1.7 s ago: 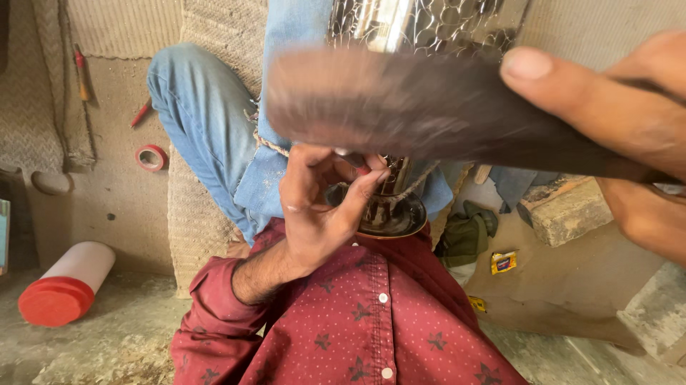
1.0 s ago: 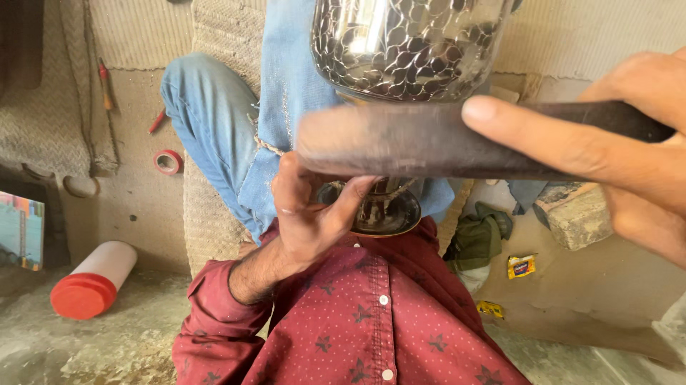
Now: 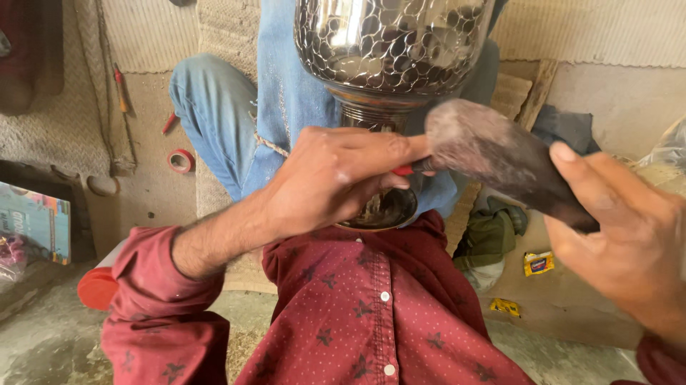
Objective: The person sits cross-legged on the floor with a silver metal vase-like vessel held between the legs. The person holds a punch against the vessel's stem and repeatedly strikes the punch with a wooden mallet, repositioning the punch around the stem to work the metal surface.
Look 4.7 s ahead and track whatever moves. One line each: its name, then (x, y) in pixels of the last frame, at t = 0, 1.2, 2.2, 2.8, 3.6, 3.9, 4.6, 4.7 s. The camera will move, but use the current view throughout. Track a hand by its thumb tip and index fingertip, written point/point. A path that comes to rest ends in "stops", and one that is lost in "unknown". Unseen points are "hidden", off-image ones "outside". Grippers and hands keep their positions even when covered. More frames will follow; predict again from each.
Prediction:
dark wooden mallet: (509, 163) (543, 166) (478, 85) (504, 130) (503, 140) (509, 96) (452, 135) (442, 124)
metal punch with red band: (411, 168) (363, 139) (355, 156) (384, 159) (359, 151) (346, 154) (316, 170) (310, 172)
left hand: (395, 183)/(433, 137) (381, 162)/(376, 113) (379, 172)/(343, 147) (386, 174)/(389, 144) (371, 161)/(356, 128) (359, 165)/(340, 139) (345, 176)/(303, 164) (341, 180)/(298, 167)
right hand: (553, 206)/(582, 150) (555, 194)/(595, 169) (621, 131)/(514, 68) (593, 190)/(574, 103) (562, 187)/(579, 144) (564, 167)/(538, 131) (571, 183)/(519, 126) (573, 183)/(534, 118)

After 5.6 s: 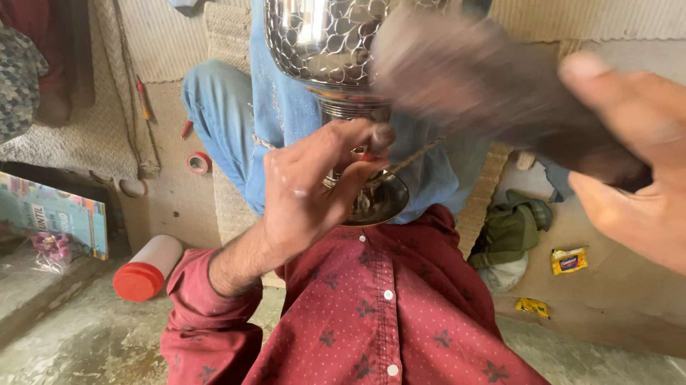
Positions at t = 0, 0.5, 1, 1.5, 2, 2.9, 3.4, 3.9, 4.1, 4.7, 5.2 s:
dark wooden mallet: (504, 98) (532, 105) (498, 176) (556, 233) (475, 153) (484, 148) (628, 223) (662, 301) (679, 321) outside (595, 127)
metal punch with red band: (373, 149) (402, 150) (417, 173) (429, 199) (295, 139) (379, 148) (434, 153) (456, 182) (458, 189) (448, 159) (416, 143)
engraved silver metal vase: (354, 59) (354, 59) (354, 59) (354, 59) (365, 58) (380, 49) (374, 47) stops
left hand: (374, 162)/(371, 139) (382, 169)/(402, 137) (399, 187)/(449, 155) (397, 203)/(463, 190) (322, 139)/(295, 114) (343, 175)/(363, 156) (419, 173)/(463, 130) (431, 186)/(518, 172) (421, 185)/(510, 184) (413, 170)/(485, 133) (405, 159)/(427, 111)
right hand: (585, 161)/(561, 91) (546, 178)/(568, 110) (513, 208)/(562, 175) (477, 224)/(508, 216) (417, 208)/(448, 173) (432, 212)/(467, 162) (472, 219)/(540, 169) (588, 280)/(673, 263) (599, 268)/(638, 259) (610, 217)/outside (627, 178)/(679, 147)

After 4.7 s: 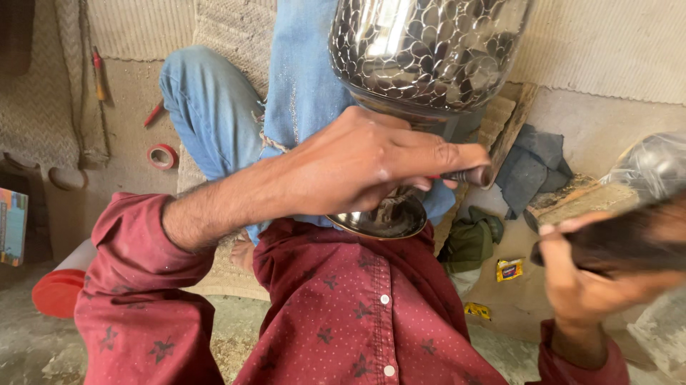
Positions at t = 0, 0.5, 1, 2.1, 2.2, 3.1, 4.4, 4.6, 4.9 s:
dark wooden mallet: (622, 241) (549, 157) (542, 114) (520, 124) (559, 119) (557, 219) (589, 116) (644, 121) (591, 90)
metal punch with red band: (450, 174) (427, 157) (398, 154) (393, 151) (409, 154) (467, 199) (420, 139) (399, 136) (384, 145)
left hand: (411, 181)/(491, 155) (408, 171)/(449, 129) (395, 165)/(404, 126) (389, 164)/(396, 127) (397, 167)/(420, 121) (428, 183)/(501, 186) (395, 156)/(433, 113) (399, 152)/(412, 110) (386, 158)/(389, 125)
right hand: (552, 231)/(645, 222) (570, 201)/(610, 179) (595, 172)/(607, 140) (572, 187)/(590, 145) (565, 199)/(593, 158) (487, 237)/(571, 229) (563, 175)/(573, 173) (573, 156)/(588, 144) (594, 138)/(574, 114)

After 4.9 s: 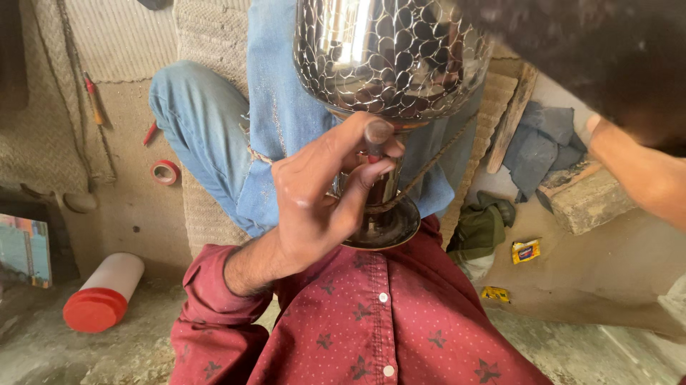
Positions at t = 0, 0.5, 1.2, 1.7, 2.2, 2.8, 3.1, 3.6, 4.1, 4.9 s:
dark wooden mallet: (600, 59) (487, 79) (492, 123) (527, 114) (604, 209) (544, 225) (558, 230) (592, 305) (590, 321) (604, 247)
metal punch with red band: (376, 147) (366, 147) (382, 138) (396, 130) (470, 167) (455, 201) (467, 196) (455, 205) (461, 206) (474, 172)
left hand: (380, 158)/(378, 127) (380, 160)/(355, 128) (382, 151)/(369, 134) (397, 146)/(419, 104) (423, 166)/(502, 146) (420, 190)/(498, 207) (440, 191)/(493, 200) (442, 195)/(487, 216) (442, 181)/(506, 213) (421, 161)/(505, 148)
right hand: (606, 110)/(583, 87) (617, 127)/(536, 83) (607, 157)/(584, 97) (584, 166)/(604, 101) (531, 226)/(641, 214) (503, 227)/(581, 242) (485, 233)/(569, 243) (515, 245)/(603, 283) (527, 243)/(611, 293) (547, 224)/(669, 243)

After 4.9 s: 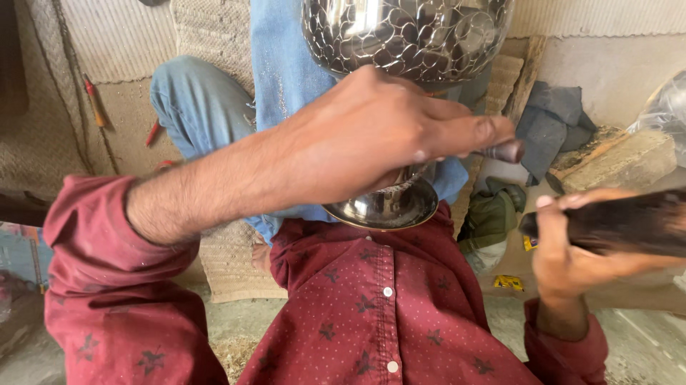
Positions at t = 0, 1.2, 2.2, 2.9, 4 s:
dark wooden mallet: (622, 225) (662, 184) (524, 16) outside (629, 274)
metal punch with red band: (488, 150) (444, 104) (383, 113) (476, 117) (476, 202)
left hand: (431, 142)/(521, 121) (410, 122)/(449, 77) (399, 125)/(381, 80) (434, 138)/(498, 78) (442, 187)/(533, 220)
right hand: (560, 206)/outside (619, 165)/(664, 120) (596, 92)/(596, 72) (683, 195)/outside (592, 221)/(626, 238)

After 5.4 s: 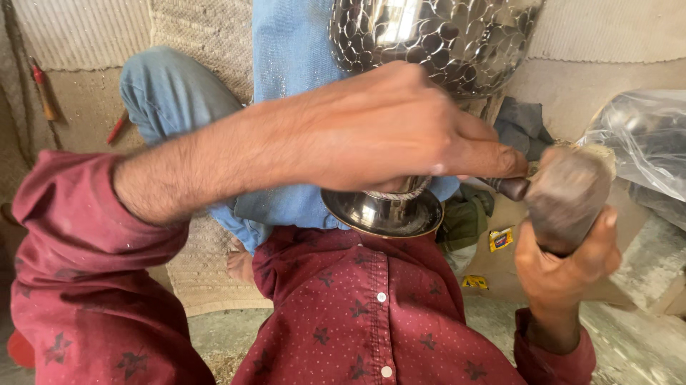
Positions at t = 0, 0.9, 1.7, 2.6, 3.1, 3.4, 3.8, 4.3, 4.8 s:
dark wooden mallet: (565, 201) (550, 193) (527, 193) (512, 211) (529, 257) (535, 256) (506, 205) (500, 169) (577, 119)
metal punch with red band: (496, 184) (411, 133) (444, 192) (448, 184) (443, 189) (443, 194) (443, 191) (412, 141) (346, 143)
left hand: (435, 163)/(532, 158) (399, 159)/(427, 103) (384, 188)/(478, 187) (411, 189)/(496, 173) (408, 197)/(488, 189) (406, 195)/(487, 190) (385, 192)/(483, 187) (402, 151)/(451, 111) (360, 154)/(342, 114)
right hand: (551, 212)/(605, 217) (488, 196)/(567, 166) (474, 208)/(564, 195) (457, 214)/(526, 209) (475, 224)/(553, 237) (478, 221)/(554, 232) (461, 215)/(534, 216) (460, 204)/(524, 176) (507, 164)/(539, 122)

